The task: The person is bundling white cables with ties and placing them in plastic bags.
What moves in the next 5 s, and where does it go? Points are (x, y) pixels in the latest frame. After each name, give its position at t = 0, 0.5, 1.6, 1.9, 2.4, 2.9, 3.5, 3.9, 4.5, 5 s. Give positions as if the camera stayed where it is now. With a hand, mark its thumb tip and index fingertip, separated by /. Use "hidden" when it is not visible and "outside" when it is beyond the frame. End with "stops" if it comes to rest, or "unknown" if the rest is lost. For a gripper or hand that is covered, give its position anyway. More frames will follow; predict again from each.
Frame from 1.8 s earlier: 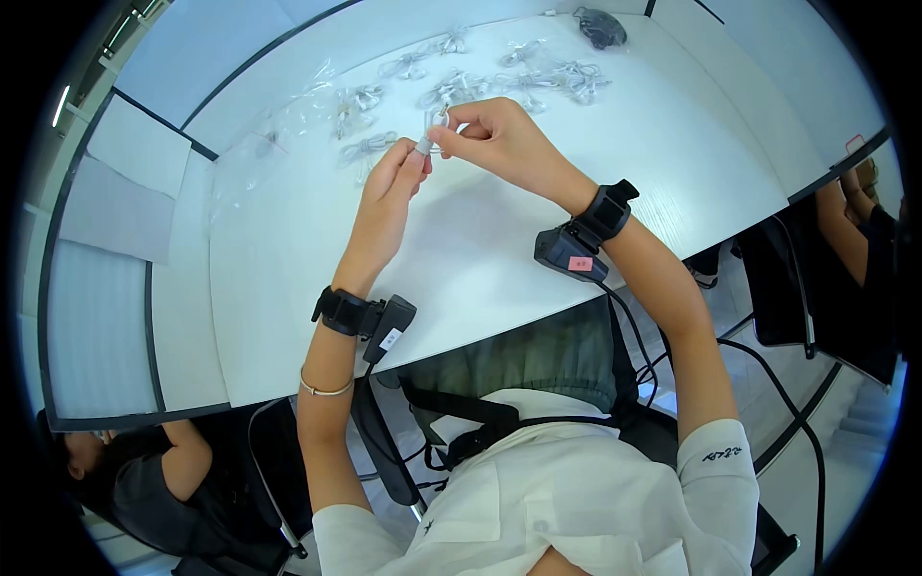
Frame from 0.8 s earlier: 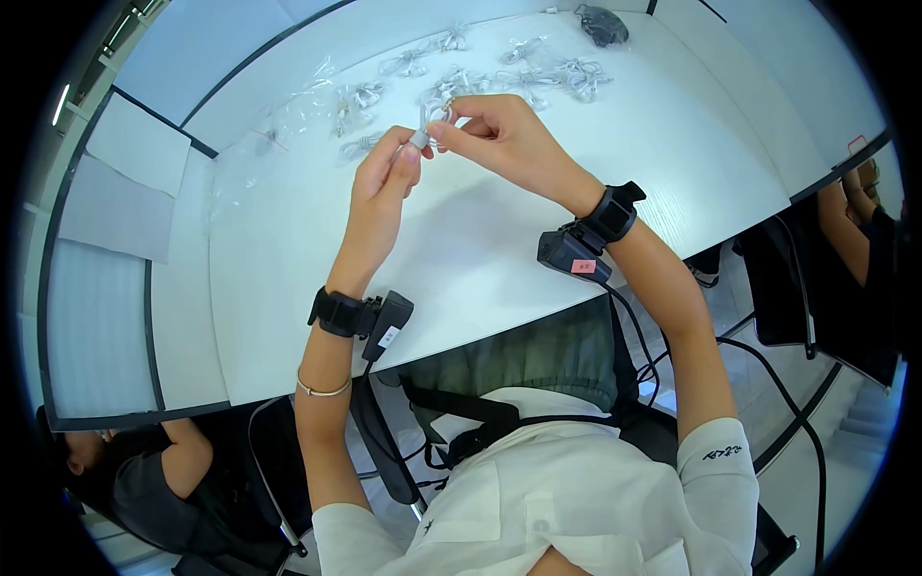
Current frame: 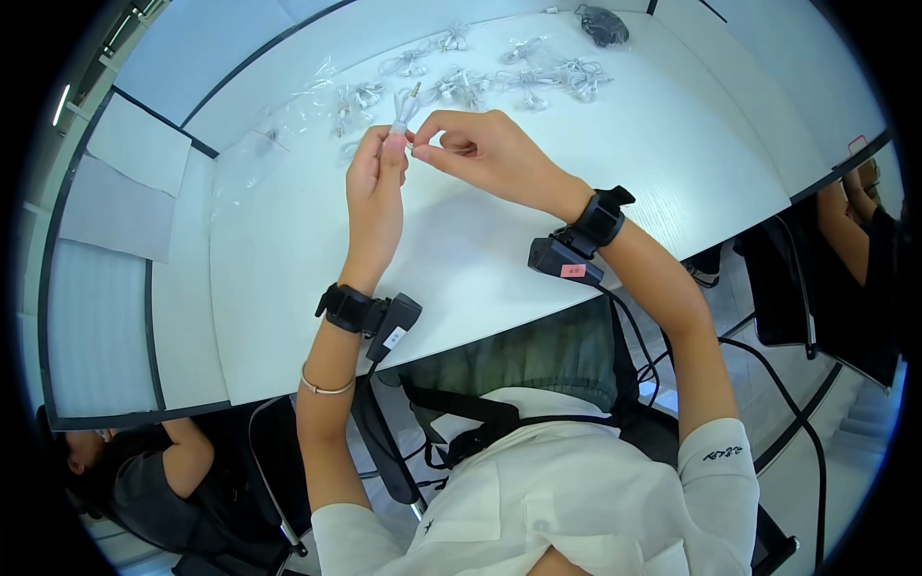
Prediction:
coiled white earphone cable: (399, 128) (399, 127) (431, 161) (436, 173) (426, 173) (414, 147) (415, 141) (409, 137) (415, 142) (416, 140)
left hand: (398, 131)/(411, 139) (398, 132)/(410, 138) (434, 169)/(428, 162) (441, 184)/(441, 173) (441, 184)/(437, 177) (423, 157)/(422, 143) (406, 142)/(425, 136) (398, 139)/(414, 125) (399, 138)/(416, 147) (409, 141)/(421, 144)
right hand: (427, 154)/(426, 151) (427, 150)/(435, 151) (443, 156)/(446, 158) (442, 160)/(453, 148) (438, 161)/(448, 150) (431, 140)/(445, 131) (431, 136)/(440, 135) stops

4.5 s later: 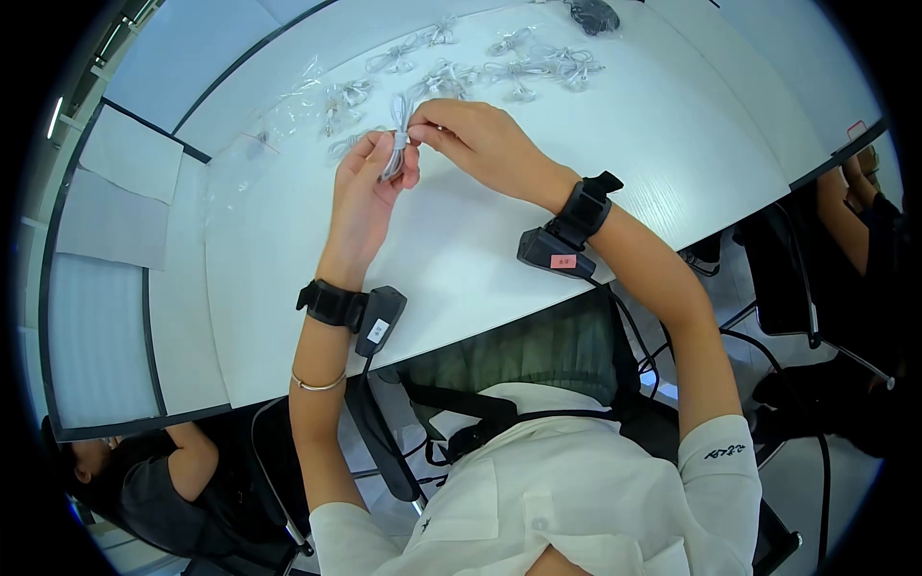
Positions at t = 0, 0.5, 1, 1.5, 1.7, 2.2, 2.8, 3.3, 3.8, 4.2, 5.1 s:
left hand: (384, 136)/(402, 143) (395, 138)/(407, 140) (386, 135)/(407, 138) (385, 136)/(407, 130) (395, 139)/(413, 136) (395, 139)/(416, 136) (389, 140)/(408, 144) (381, 134)/(403, 134) (391, 137)/(410, 135) (385, 139)/(403, 135) (406, 147)/(409, 135)

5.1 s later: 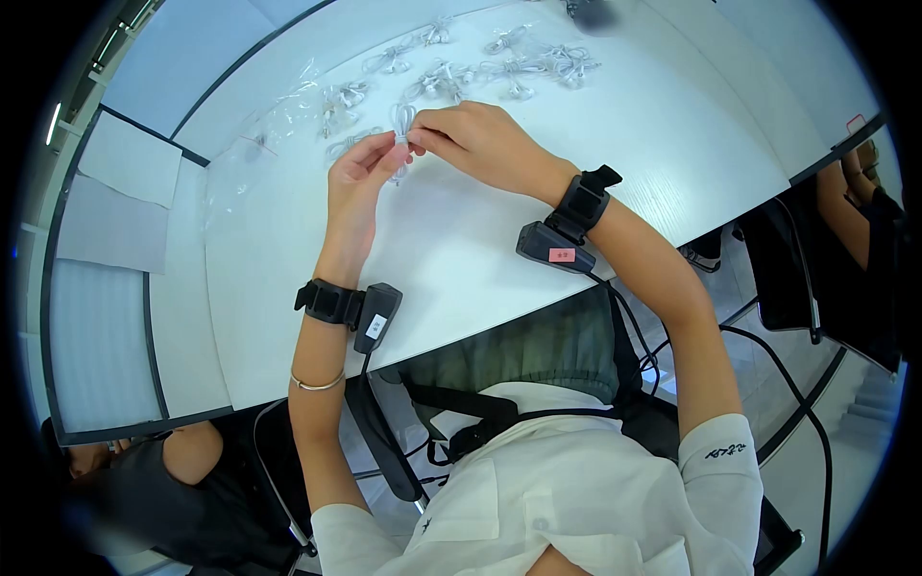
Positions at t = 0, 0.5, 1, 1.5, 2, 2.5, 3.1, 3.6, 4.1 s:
coiled white earphone cable: (402, 138) (398, 137) (396, 141) (397, 140) (400, 153) (387, 148) (389, 139) (378, 138) (378, 133)
left hand: (402, 147)/(405, 136) (388, 141)/(406, 128) (384, 144)/(403, 131) (381, 147)/(392, 140) (392, 146)/(399, 150) (380, 139)/(384, 142) (381, 136)/(395, 131) (384, 142)/(382, 131) (381, 146)/(383, 133)

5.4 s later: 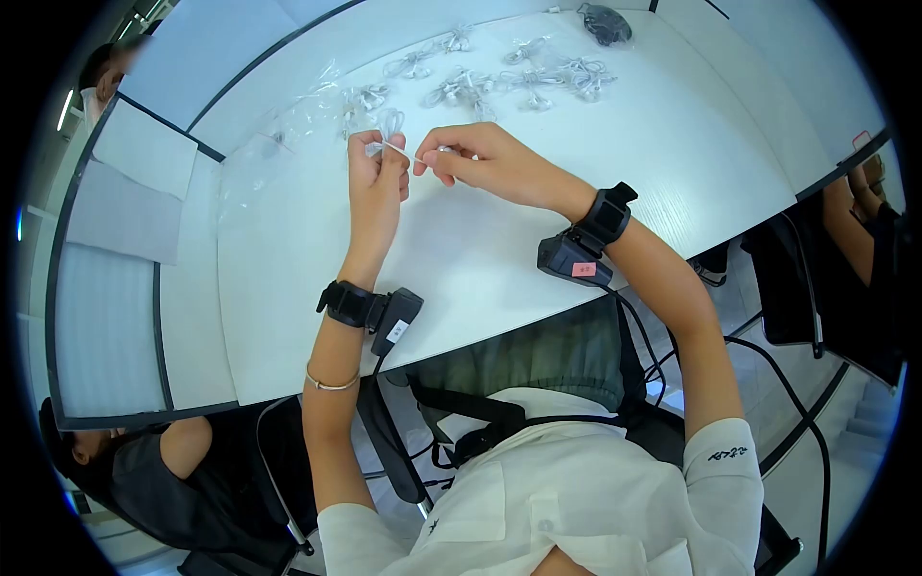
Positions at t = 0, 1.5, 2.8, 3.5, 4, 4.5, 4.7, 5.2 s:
coiled white earphone cable: (389, 141) (434, 168) (421, 151) (420, 153) (420, 158) stops
left hand: (395, 138)/(398, 139) (433, 183)/(426, 172) (413, 156)/(416, 146) (410, 158)/(408, 143) (412, 162)/(415, 149) stops
right hand: (434, 157)/(424, 173) (433, 165)/(428, 162) (441, 148)/(440, 136) (441, 156)/(442, 141) (444, 154)/(424, 145) (432, 178)/(428, 153) (431, 176)/(433, 153) (433, 168)/(430, 153)

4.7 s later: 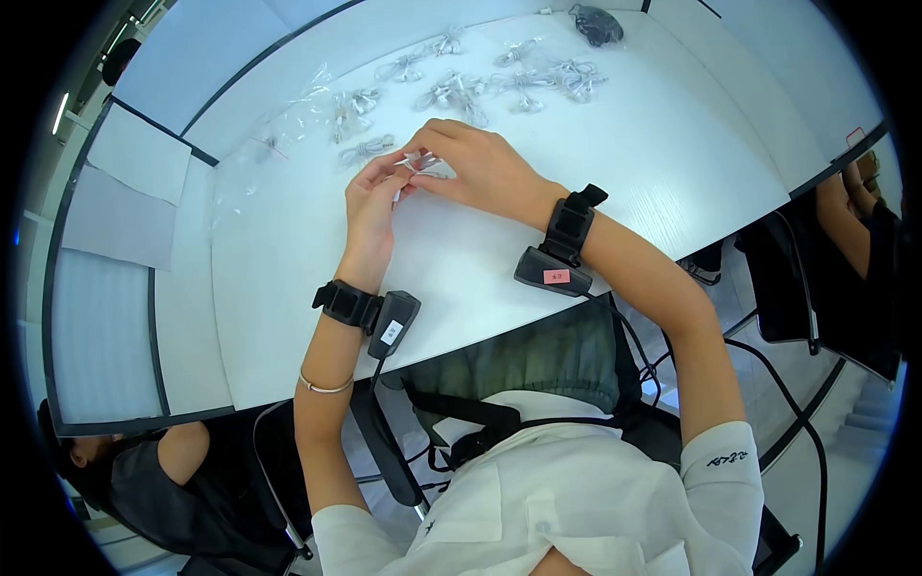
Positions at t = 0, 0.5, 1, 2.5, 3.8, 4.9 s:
right hand: (421, 180)/(423, 157) (422, 172)/(420, 157) (425, 161)/(422, 147) stops

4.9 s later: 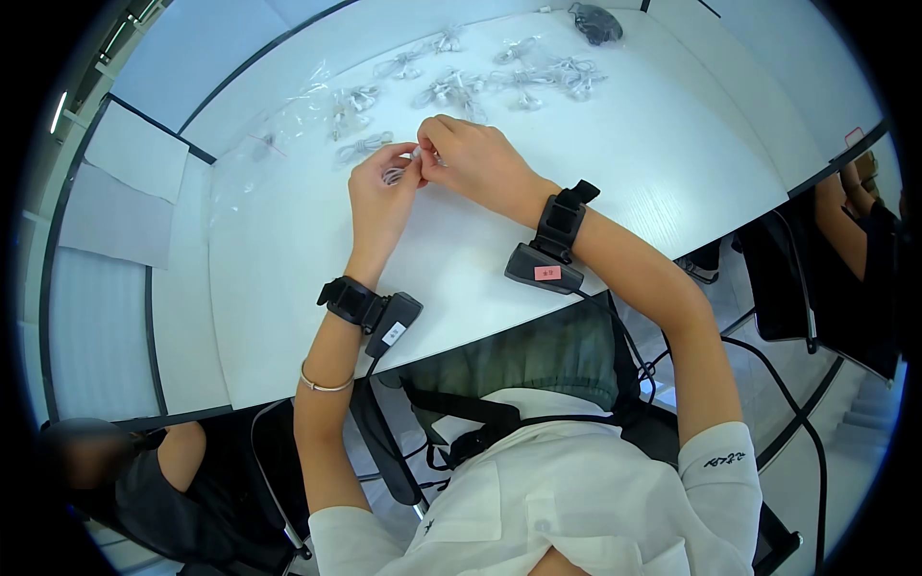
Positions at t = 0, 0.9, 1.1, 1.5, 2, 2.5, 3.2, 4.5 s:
left hand: (420, 158)/(417, 145) (419, 156)/(417, 150) (414, 157)/(408, 150) (416, 154)/(414, 149) (416, 155)/(415, 148) (409, 148)/(410, 144) (408, 147)/(410, 142) (399, 142)/(400, 137)

